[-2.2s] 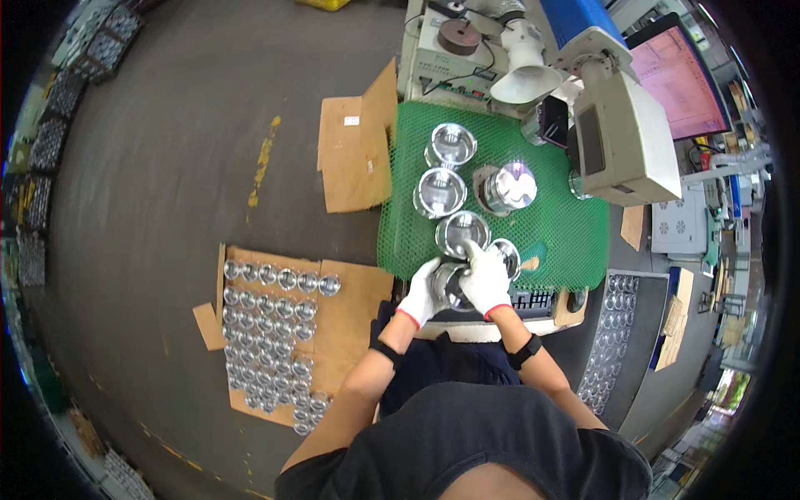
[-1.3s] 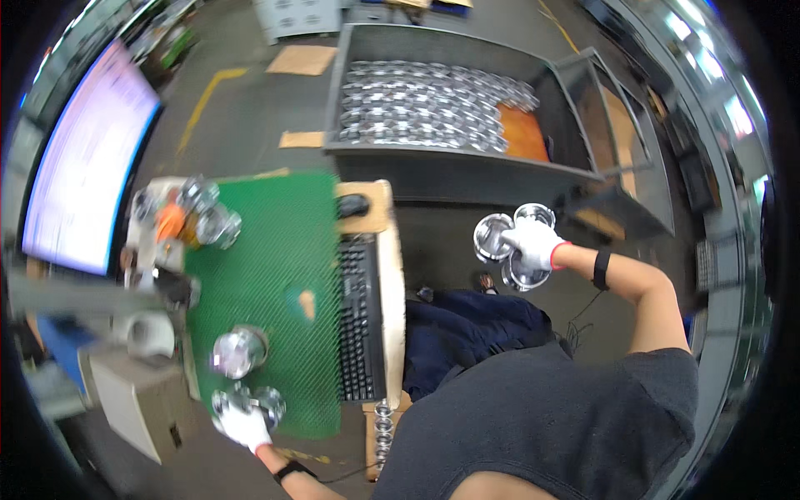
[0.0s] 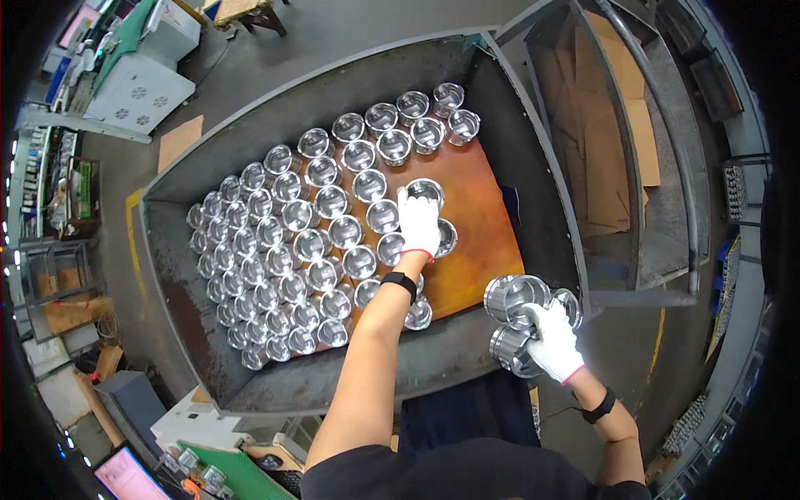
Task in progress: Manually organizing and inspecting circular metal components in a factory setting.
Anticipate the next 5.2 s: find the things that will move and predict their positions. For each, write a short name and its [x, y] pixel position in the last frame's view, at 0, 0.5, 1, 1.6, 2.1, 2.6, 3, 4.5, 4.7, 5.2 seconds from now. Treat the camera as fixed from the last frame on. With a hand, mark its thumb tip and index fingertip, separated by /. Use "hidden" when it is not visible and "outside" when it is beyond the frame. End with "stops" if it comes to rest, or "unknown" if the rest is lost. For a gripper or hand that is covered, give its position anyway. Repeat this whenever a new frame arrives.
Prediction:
bunch of three metal pistons: [528, 322] [488, 252] [456, 180] [456, 166] [452, 178] [460, 177] [460, 177] hidden hidden hidden
pair of metal pistons: [430, 217] [408, 196] [411, 193] [411, 193] [411, 193] [411, 193] [411, 193] hidden hidden hidden
left hand: [429, 212]/[431, 210] [409, 193]/[412, 184] [428, 363]/[416, 348] [422, 378]/[416, 370] [421, 375]/[416, 366] [414, 365]/[408, 361] [508, 415]/[499, 412] unknown
right hand: [535, 335]/[526, 310] [493, 273]/[489, 261] [455, 190]/[453, 186] [470, 177]/[452, 165] [464, 206]/[468, 200] [437, 249]/[436, 243] [503, 435]/[484, 423] unknown

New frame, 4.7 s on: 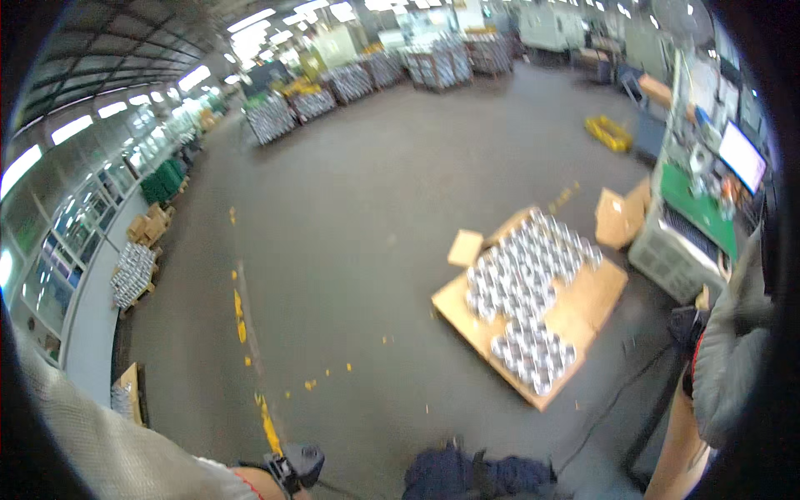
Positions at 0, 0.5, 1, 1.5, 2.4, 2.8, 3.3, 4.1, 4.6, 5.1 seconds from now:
bunch of three metal pistons: hidden hidden [475, 299] [475, 299] [468, 297] [466, 296] [469, 290] [403, 282] [409, 316] [491, 328]
bunch of three metal pistons: hidden hidden [503, 349] [503, 349] [487, 341] [485, 343] [451, 346] [411, 461] outside outside

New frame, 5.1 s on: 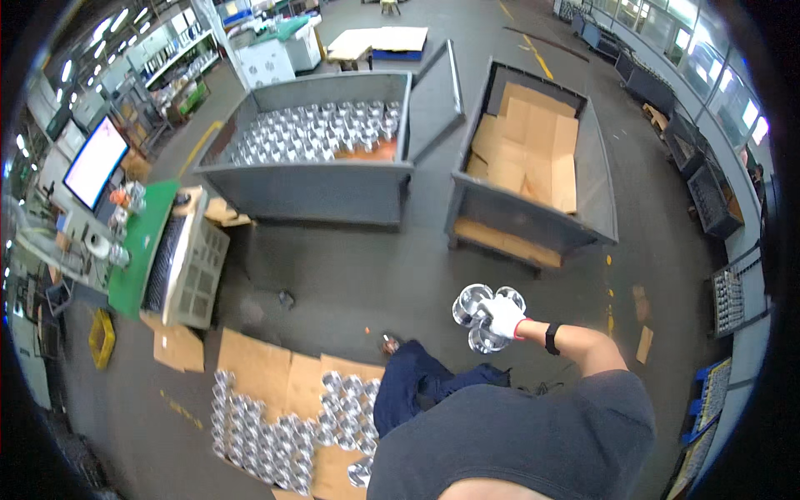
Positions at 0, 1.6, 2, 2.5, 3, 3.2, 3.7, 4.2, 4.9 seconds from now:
bunch of three metal pistons: [361, 472] [151, 221] [140, 210] stops
bunch of three metal pistons: [488, 316] [181, 189] [170, 189] hidden hidden hidden hidden hidden hidden
shiny metal piston: [118, 255] [118, 255] [118, 255] [118, 255] [118, 255] [118, 255] [118, 255] [128, 249] [168, 357]
shiny metal piston: hidden hidden hidden [187, 176] [123, 262] [109, 284] [135, 252] [158, 241] [125, 251]
left hand: [366, 449]/[356, 441] [152, 222]/[153, 217] [148, 209]/[142, 205] [156, 261]/[154, 273] [130, 294]/[139, 290] [113, 303]/[116, 293] [132, 250]/[131, 253] [129, 244]/[126, 251] [166, 368]/[174, 362]
right hand: [485, 319]/[482, 312] [182, 190]/[180, 189] [170, 193]/[169, 190] [185, 173]/[178, 179] [122, 253]/[122, 258] [96, 264]/[99, 273] [136, 242]/[140, 255] [151, 237]/[159, 234] [126, 256]/[120, 250]

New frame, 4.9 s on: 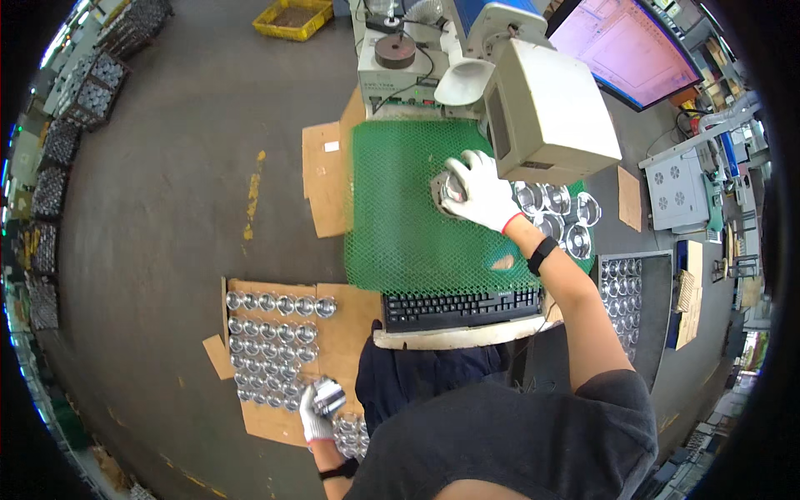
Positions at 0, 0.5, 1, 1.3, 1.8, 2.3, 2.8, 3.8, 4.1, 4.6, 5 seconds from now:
shiny metal piston: [326, 397] [340, 351] [379, 357] [401, 351] [384, 341] [393, 160] stops
shiny metal piston: [458, 187] [464, 191] [463, 194] [463, 194] [463, 194] [463, 194] [463, 194] [463, 194] [463, 194] [440, 201] [423, 206]
shiny metal piston: [542, 233] [542, 233] [542, 233] [542, 233] [542, 233] [542, 233] [542, 233] [324, 391] [358, 353] [514, 335] [490, 223]
left hand: [307, 387]/[320, 380] [331, 340]/[326, 326] [386, 354]/[355, 312] [416, 362]/[356, 301] [395, 367]/[340, 319] [369, 366]/[328, 338] [409, 317]/[406, 291] [298, 377]/[311, 356] [323, 346]/[344, 325] [479, 216]/[462, 182] [425, 203]/[399, 178]
right hand: [451, 201]/[455, 165] [446, 214]/[461, 191] [474, 346]/[477, 335] [476, 338]/[470, 329] [387, 331]/[376, 323] [387, 168]/[387, 166] [498, 283]/[506, 281] [347, 399]/[328, 375] [407, 382]/[396, 294] [523, 321]/[512, 320] [478, 235]/[500, 202]

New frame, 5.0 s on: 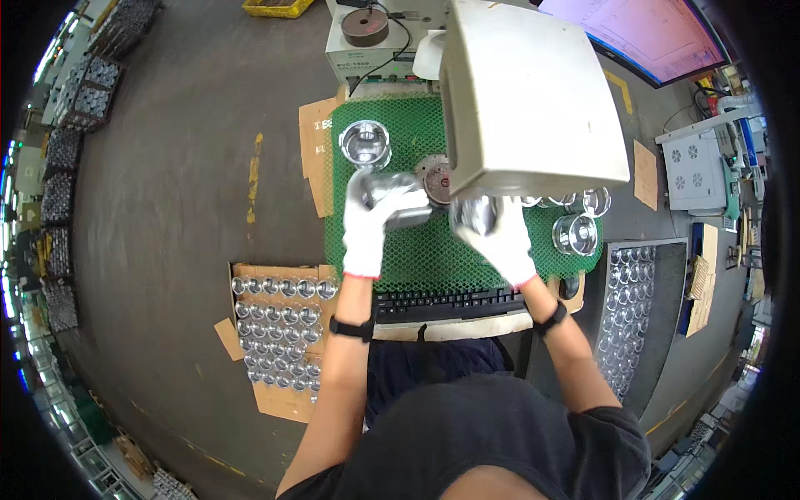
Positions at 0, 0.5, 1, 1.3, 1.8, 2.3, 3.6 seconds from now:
shiny metal piston: [395, 200] [310, 384] [338, 345] [368, 344] [393, 292] [364, 188] [292, 291]
shiny metal piston: [476, 212] [433, 177] [442, 184] stops
shiny metal piston: [575, 234] [575, 234] [575, 234] [575, 234] [575, 234] [575, 234] [309, 380]
left hand: [397, 196]/[371, 168] [293, 372]/[307, 366] [324, 329]/[337, 317] [347, 322]/[368, 316] [342, 320]/[356, 306] [321, 337]/[335, 326] [298, 363]/[307, 334]
right hand: [461, 228]/[488, 188] [427, 184]/[429, 145] [419, 239]/[430, 210] [432, 324]/[432, 303] [409, 291]/[405, 295] [374, 192]/[374, 201] [311, 405]/[304, 383]

